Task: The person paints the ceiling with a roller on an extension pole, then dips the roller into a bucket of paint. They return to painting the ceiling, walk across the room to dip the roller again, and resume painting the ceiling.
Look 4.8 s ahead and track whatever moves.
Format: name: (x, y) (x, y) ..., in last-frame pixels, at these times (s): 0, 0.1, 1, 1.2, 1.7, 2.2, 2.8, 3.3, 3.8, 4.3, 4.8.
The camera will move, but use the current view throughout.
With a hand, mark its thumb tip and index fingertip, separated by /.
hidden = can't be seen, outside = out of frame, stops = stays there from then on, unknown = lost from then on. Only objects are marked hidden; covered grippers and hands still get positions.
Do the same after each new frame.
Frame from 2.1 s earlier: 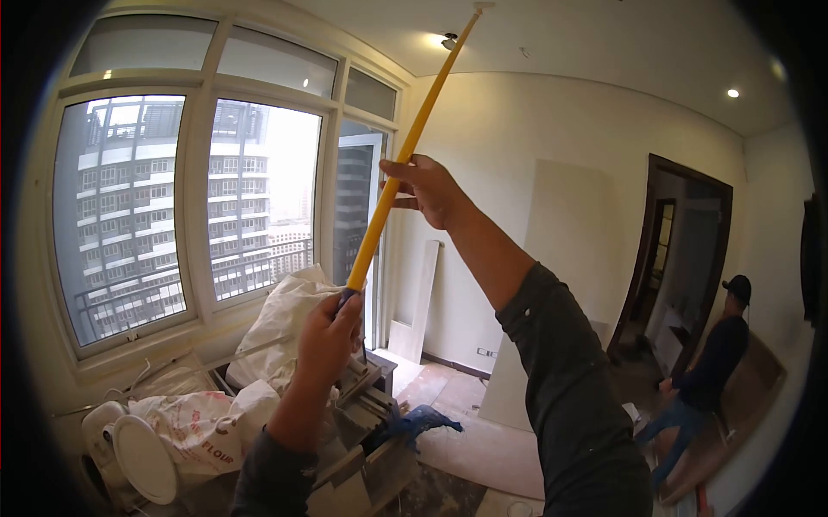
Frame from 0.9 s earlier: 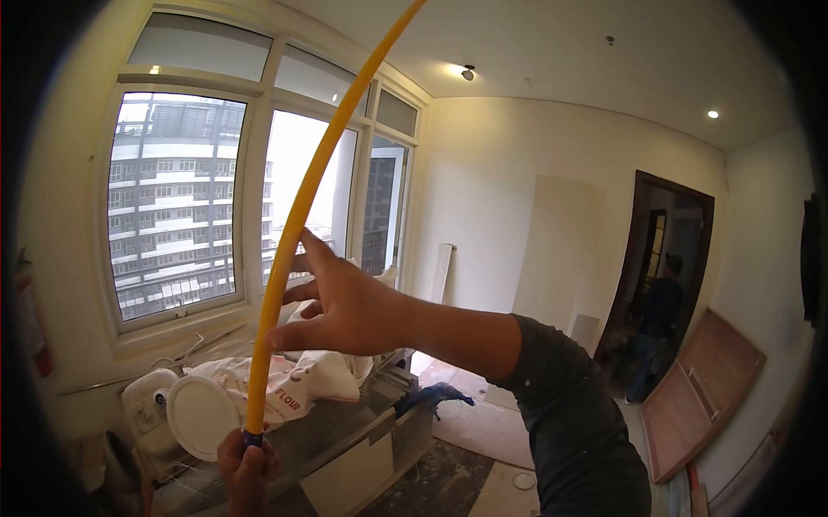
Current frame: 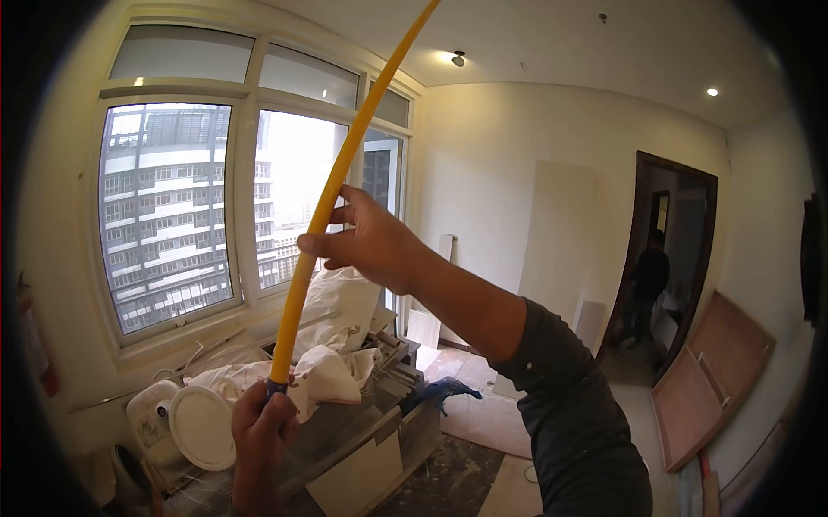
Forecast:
paint roller on yellow extension pole: (334, 185) (354, 178) (459, 167) (469, 167) (482, 173) (469, 179) (421, 194) (335, 226) (330, 220) (428, 185) (477, 172)
left hand: (276, 392)/(289, 380) (294, 368)/(306, 360) (430, 241)/(431, 245) (445, 234)/(445, 239) (463, 242)/(463, 250) (443, 271)/(444, 276) (371, 377)/(373, 380) (299, 491)/(306, 472) (286, 512)/(295, 487) (361, 409)/(368, 398) (440, 292)/(441, 294)
right hand: (302, 241)/(331, 197) (325, 219)/(347, 188) (446, 170)/(446, 169) (457, 169)/(456, 170) (471, 177)/(469, 177) (457, 189)/(459, 185) (403, 253)/(409, 208) (299, 438)/(337, 269) (288, 434)/(327, 260) (409, 226)/(405, 202) (468, 175)/(458, 174)

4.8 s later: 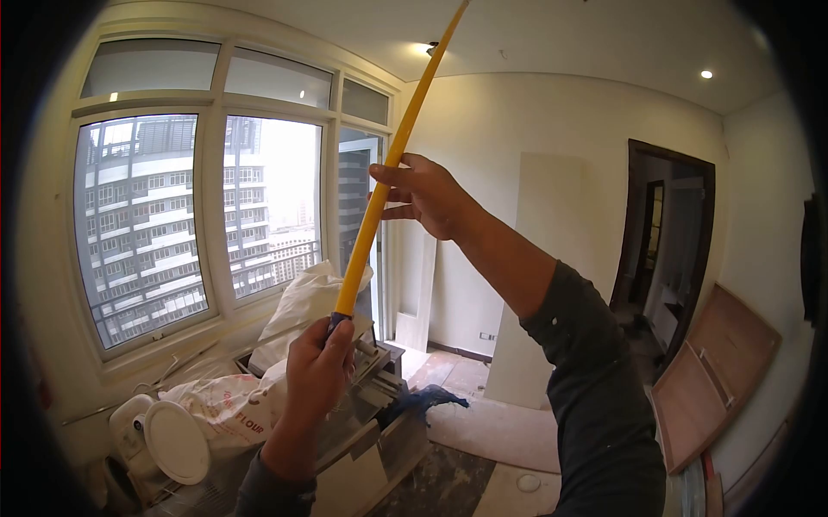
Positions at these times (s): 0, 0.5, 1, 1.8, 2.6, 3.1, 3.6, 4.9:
paint roller on yellow extension pole: (391, 163) (447, 159) (452, 161) (337, 186) (123, 289) (361, 345) (504, 495) (616, 435)
left hand: (345, 323)/(355, 322) (422, 253)/(424, 269) (428, 248)/(431, 260) (296, 389)/(304, 399) outside outside outside (600, 385)/(602, 369)
right hand: (373, 168)/(379, 169) (436, 156)/(434, 162) (440, 163)/(438, 167) (300, 243)/(328, 202) unknown

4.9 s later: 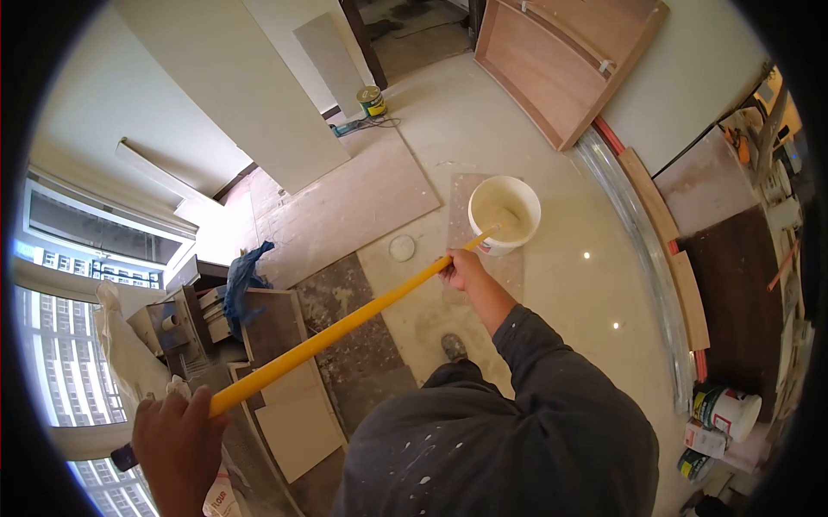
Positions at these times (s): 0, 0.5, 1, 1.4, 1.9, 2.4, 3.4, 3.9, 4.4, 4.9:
paint roller on yellow extension pole: (399, 292) (398, 271) (387, 285) (378, 333) (378, 367) (382, 378) (375, 402) (218, 329) (57, 159) hidden
left hand: (225, 423)/(202, 395) (209, 384)/(191, 355) (195, 416)/(176, 401) (204, 482)/(187, 477) (254, 498)/(241, 494) (272, 508)/(262, 507) (271, 516)/(261, 516) unknown
right hand: (447, 249)/(445, 254) (441, 243)/(437, 247) (429, 255)/(424, 259) (411, 297)/(406, 301) (412, 315)/(410, 318) (410, 327)/(409, 330) (410, 334)/(408, 336) unknown

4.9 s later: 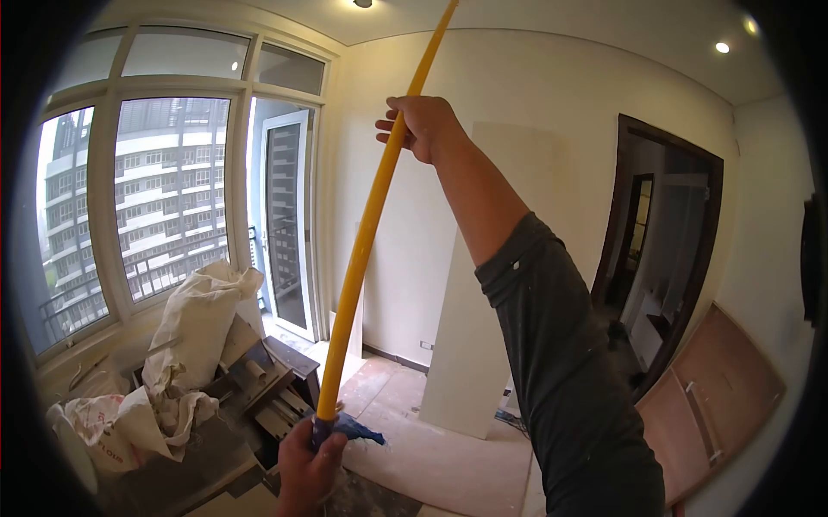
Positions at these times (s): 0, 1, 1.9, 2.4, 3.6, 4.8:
paint roller on yellow extension pole: (387, 168) hidden (361, 175) (406, 158) (410, 160) (422, 138)

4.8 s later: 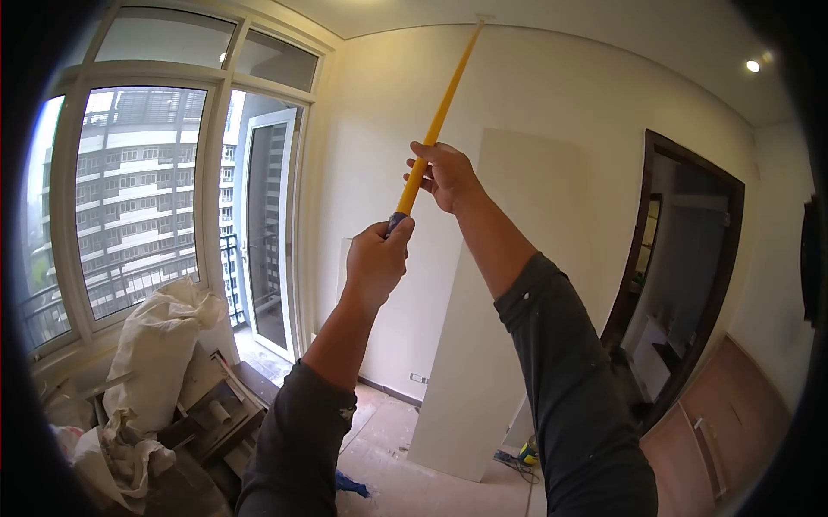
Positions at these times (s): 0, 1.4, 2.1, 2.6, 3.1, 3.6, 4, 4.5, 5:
paint roller on yellow extension pole: (433, 133) (416, 159) (306, 180) (367, 172) (410, 170) (478, 149) (482, 152) (419, 184) (280, 416)
left hand: (407, 220)/(406, 244) (362, 339)/(369, 338) (253, 440)/(270, 433) (302, 424)/(315, 433) (346, 413)/(359, 418) (452, 248)/(452, 272) (456, 242)/(457, 264) (361, 382)/(371, 375) outside
right hand: (413, 143)/(414, 150) (383, 216)/(395, 196) (253, 293)/(296, 225) (314, 281)/(346, 227) (366, 236)/(386, 207) (458, 157)/(455, 162) (462, 166)/(458, 168) (383, 263)/(403, 225) (280, 367)/(294, 336)

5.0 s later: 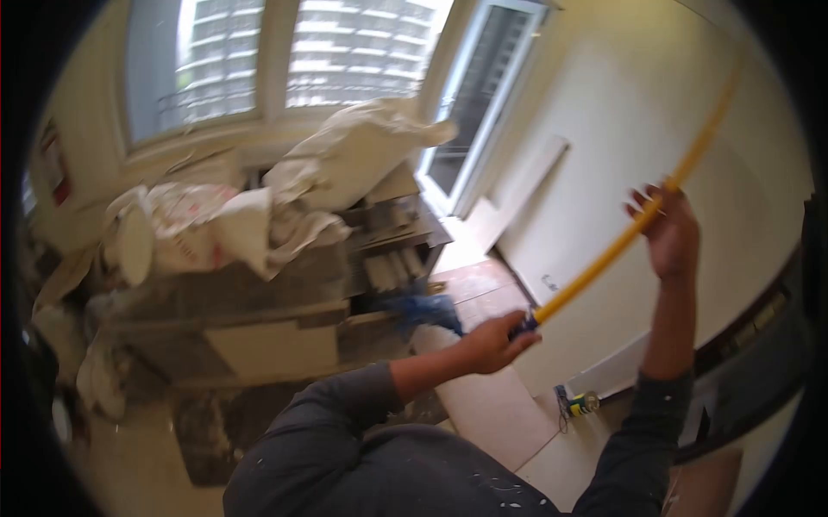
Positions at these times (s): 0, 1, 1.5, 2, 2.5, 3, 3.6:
paint roller on yellow extension pole: (653, 209) (527, 464) (385, 480) (243, 455) (88, 429) hidden hidden
left hand: (535, 339)/(522, 330) (327, 456)/(327, 446) unknown
right hand: (668, 188)/(660, 180) (659, 427)/(649, 422) unknown

